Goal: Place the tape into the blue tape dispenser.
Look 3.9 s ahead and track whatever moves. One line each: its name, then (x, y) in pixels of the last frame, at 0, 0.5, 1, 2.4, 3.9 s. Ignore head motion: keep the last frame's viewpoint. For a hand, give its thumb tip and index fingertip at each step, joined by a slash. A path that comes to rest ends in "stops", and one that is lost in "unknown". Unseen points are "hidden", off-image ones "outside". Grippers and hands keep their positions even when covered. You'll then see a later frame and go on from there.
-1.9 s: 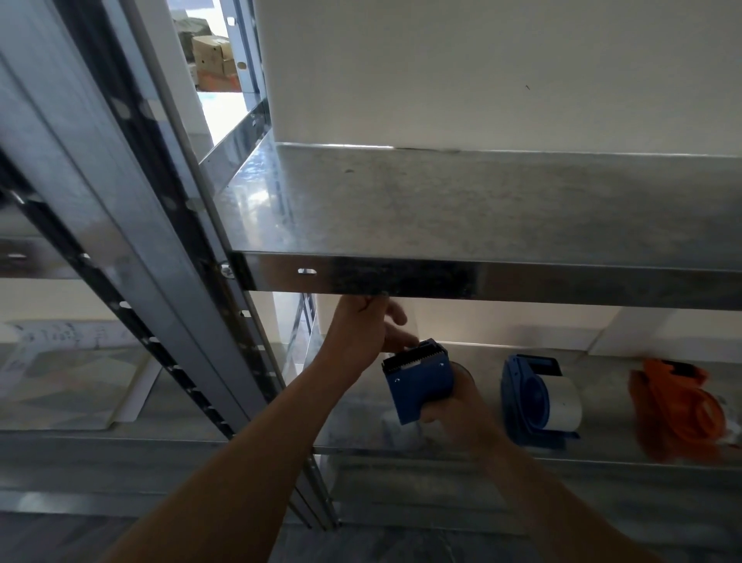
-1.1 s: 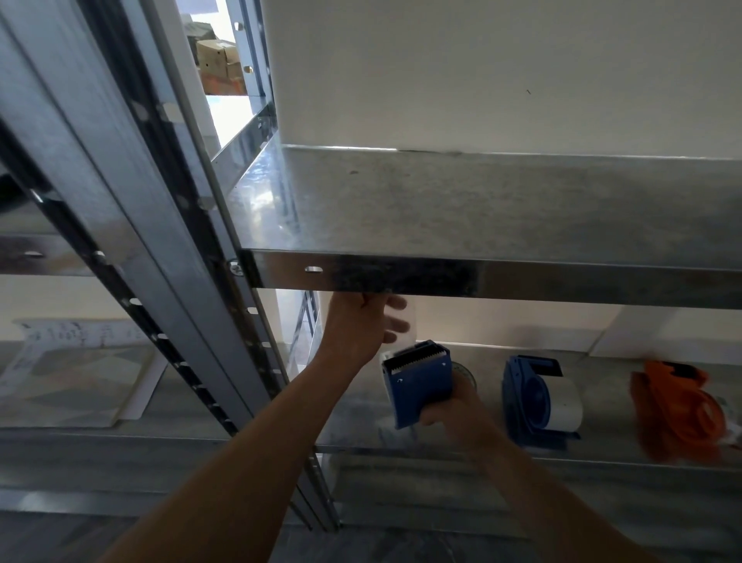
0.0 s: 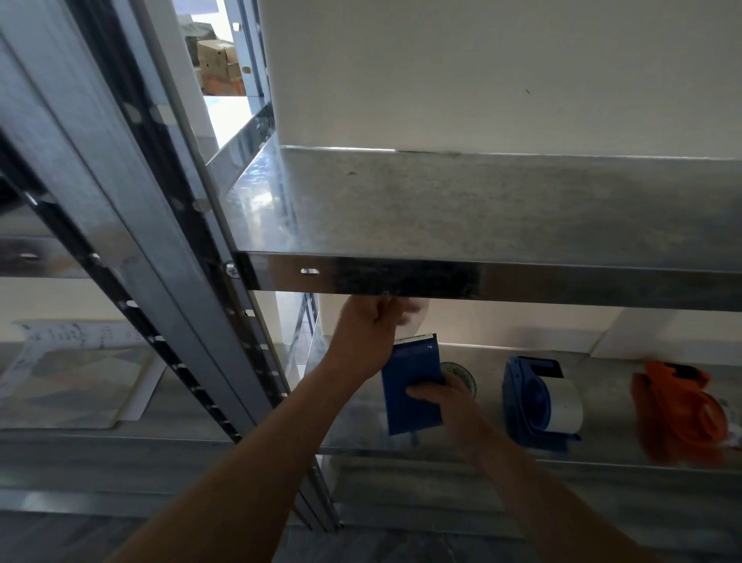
blue tape dispenser loaded with clear tape: (412, 384) (417, 376) (418, 377) (384, 381) (360, 399)
left hand: (396, 296)/(412, 301) (412, 350)/(412, 357) (413, 369)/(421, 363) (379, 350)/(356, 351) (355, 380)/(347, 364)
right hand: (408, 396)/(399, 377) (411, 360)/(403, 366) (423, 344)/(406, 361) (384, 384)/(386, 357) (365, 394)/(392, 372)

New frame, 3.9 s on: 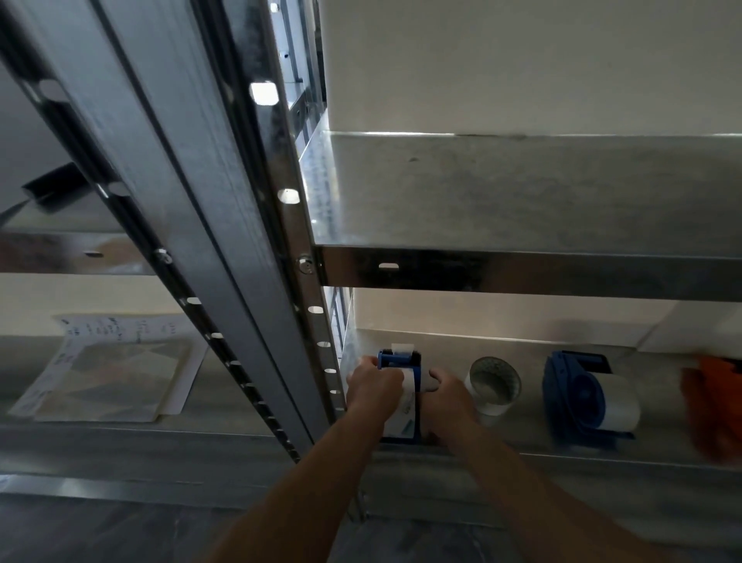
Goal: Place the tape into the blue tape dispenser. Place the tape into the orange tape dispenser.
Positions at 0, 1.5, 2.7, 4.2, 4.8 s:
blue tape dispenser: (580, 397) (580, 397) (594, 406) (619, 400) (630, 403)
nearly empty white tape roll: (616, 403) (616, 403) (614, 368) (674, 396) (693, 392)
left hand: (397, 376)/(387, 360) (590, 381)/(568, 346) (610, 356)/(623, 368) (611, 362)/(628, 362) (616, 366)/(625, 361)
right hand: (407, 390)/(431, 367) (667, 370)/(660, 346) (634, 453)/(614, 432) (669, 421)/(653, 400) (667, 393)/(660, 389)

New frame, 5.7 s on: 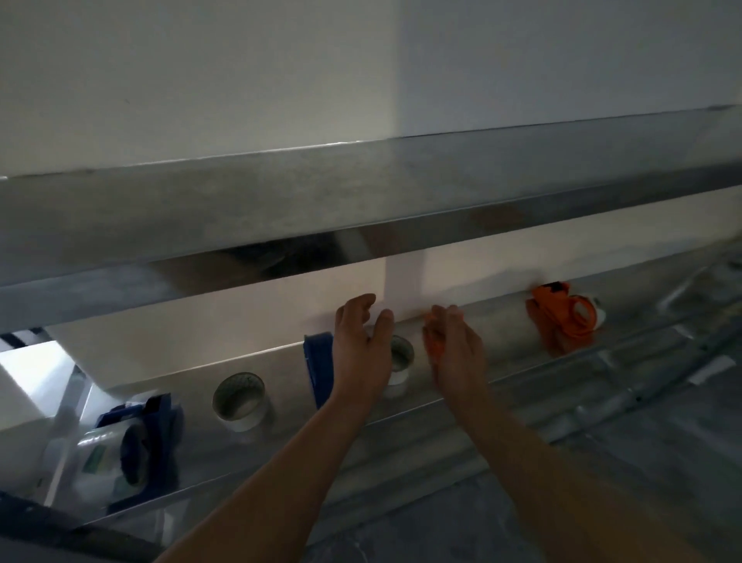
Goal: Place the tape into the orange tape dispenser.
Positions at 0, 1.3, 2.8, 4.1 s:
clear tape roll with green label: hidden (741, 271) (741, 271) (730, 259)
left hand: (385, 309)/(375, 293) outside outside outside
right hand: (448, 308)/(424, 315) outside outside outside

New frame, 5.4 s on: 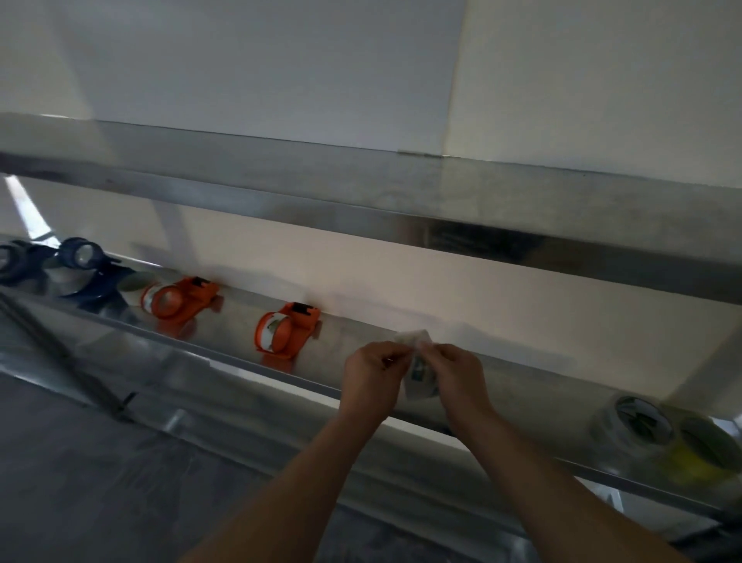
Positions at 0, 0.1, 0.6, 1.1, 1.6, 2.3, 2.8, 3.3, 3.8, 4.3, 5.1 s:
clear tape roll with green label: (417, 364) (393, 363) (254, 354) (152, 351) (96, 330) outside outside outside outside outside (52, 247)
left hand: (408, 356)/(415, 350) (382, 356)/(391, 348) (248, 349)/(250, 346) (144, 352)/(136, 333) (89, 331)/(94, 325) outside outside outside outside outside (49, 241)/(63, 237)
right hand: (419, 339)/(413, 357) (393, 339)/(386, 355) (265, 344)/(253, 360) (156, 343)/(153, 340) (95, 327)/(92, 317) (2, 341)/outside outside outside outside outside (64, 247)/(52, 247)

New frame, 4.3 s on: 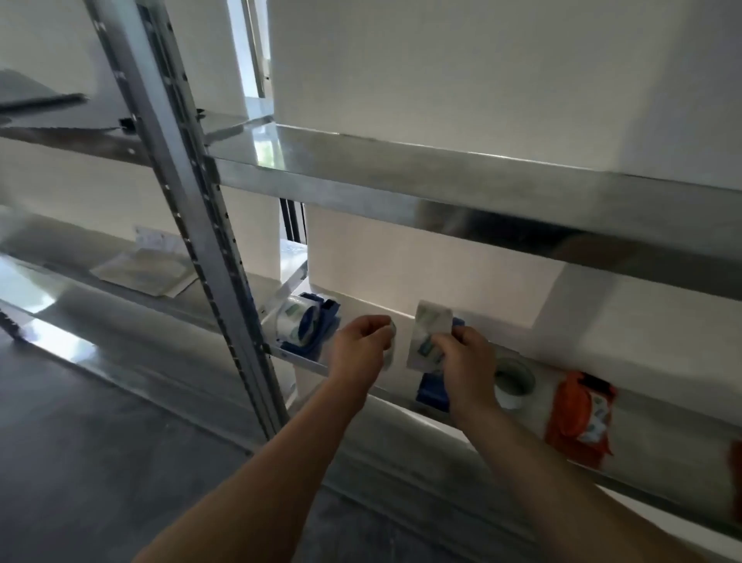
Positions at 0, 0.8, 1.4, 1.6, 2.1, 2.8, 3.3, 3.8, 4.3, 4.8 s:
blue tape dispenser: (437, 383) (437, 383) (439, 364) (439, 366) stops
clear tape roll with green label: (430, 337) (484, 346) (464, 345) (457, 339) (449, 338) (440, 357) (432, 356) (433, 354) (433, 355) (429, 361)
left hand: (391, 331)/(396, 323) (437, 325)/(434, 314) (431, 331)/(443, 319) (433, 330)/(447, 319) (451, 322)/(448, 328) (434, 364)/(437, 355) (423, 355)/(431, 340) (433, 340)/(422, 360) (431, 344)/(434, 342) (436, 340)/(436, 336)
right hand: (435, 334)/(428, 338) (493, 343)/(486, 346) (475, 340)/(465, 338) (467, 336)/(456, 334) (463, 343)/(452, 341) (455, 349)/(441, 359) (446, 363)/(436, 368) (439, 350)/(428, 359) (441, 341)/(431, 358) (438, 345)/(436, 359)

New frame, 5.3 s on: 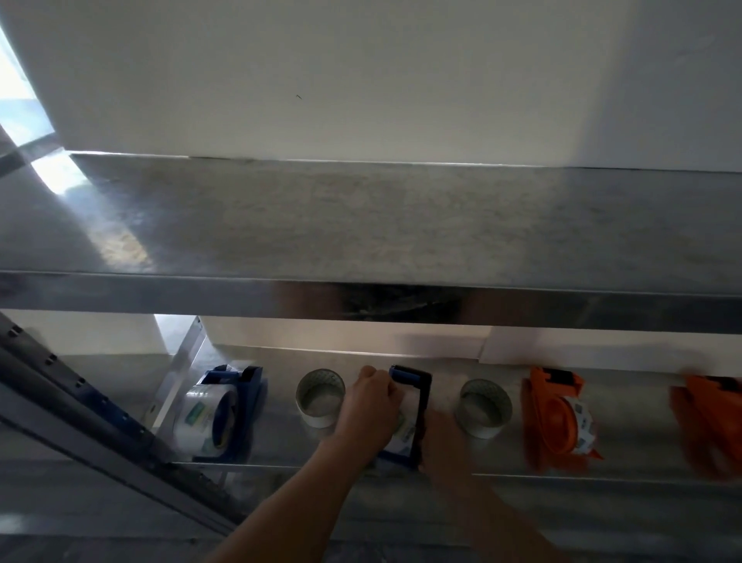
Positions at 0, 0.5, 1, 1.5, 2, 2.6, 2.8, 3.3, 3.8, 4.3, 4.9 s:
blue tape dispenser: (409, 416) (411, 416) (405, 387) (406, 399) (405, 412) (407, 408) (409, 408) (407, 399) (406, 397) (391, 407) (393, 407)
clear tape roll with green label: (402, 420) (397, 417) (382, 401) (368, 399) (392, 380) (391, 377) (393, 377) (386, 372) (388, 370) hidden hidden
left hand: (396, 381)/(393, 391) (385, 387)/(386, 397) (354, 364)/(361, 369) (374, 348)/(367, 361) (394, 359)/(385, 366) (381, 337)/(388, 341) (376, 339)/(381, 349) (360, 344)/(371, 354) (377, 337)/(389, 344) (376, 327)/(386, 328) (378, 330)/(389, 332)
right hand: (424, 418)/(413, 428) (404, 437)/(409, 433) (416, 395)/(398, 379) (398, 440)/(387, 399) (374, 423)/(386, 389) (391, 438)/(395, 399) (392, 438)/(401, 398) (392, 431)/(400, 399) (392, 436)/(393, 394) (389, 445)/(384, 407) (389, 449)/(384, 411)

